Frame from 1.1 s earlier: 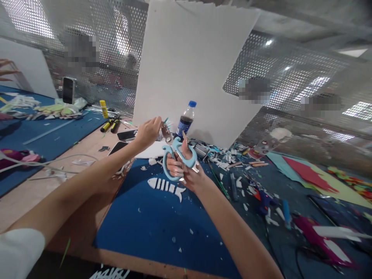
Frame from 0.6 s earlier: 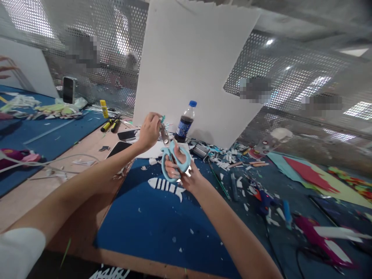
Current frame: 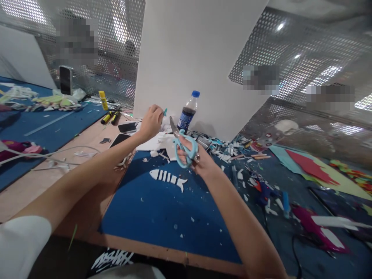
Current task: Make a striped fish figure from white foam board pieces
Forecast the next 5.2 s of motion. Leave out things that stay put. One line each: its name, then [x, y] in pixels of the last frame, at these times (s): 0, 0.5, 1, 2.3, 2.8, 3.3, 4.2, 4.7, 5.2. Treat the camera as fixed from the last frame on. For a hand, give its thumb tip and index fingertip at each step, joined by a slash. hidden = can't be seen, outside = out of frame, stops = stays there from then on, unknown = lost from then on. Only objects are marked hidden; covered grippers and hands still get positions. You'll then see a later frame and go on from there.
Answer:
light blue scissors: [183, 144] [208, 148] [208, 150] [207, 156] [209, 159] stops
small teal strip: [165, 112] [169, 127] hidden [163, 157] hidden hidden hidden [185, 155] [196, 145]
spool of silvery line: [203, 143] [203, 143] [203, 143] [203, 143] [203, 143] [203, 143] [205, 141] [209, 132] [196, 128]
white foam board offcut: [163, 143] [163, 143] [163, 143] [176, 148] [178, 148] [178, 148] [186, 154] stops
left hand: [160, 113]/[163, 117] [166, 130]/[162, 135] [168, 134]/[166, 135] [159, 162]/[163, 154] [157, 144]/[160, 134] [172, 129]/[175, 119] [175, 157]/[186, 144] [183, 152]/[187, 137] [192, 143]/[190, 120]
right hand: [178, 133]/[179, 146] [210, 151]/[212, 156] [208, 152]/[210, 153] [210, 157]/[213, 151] [208, 155]/[214, 149] [208, 144]/[216, 137] [203, 143]/[207, 138] [203, 138]/[209, 132] [198, 134]/[195, 129]

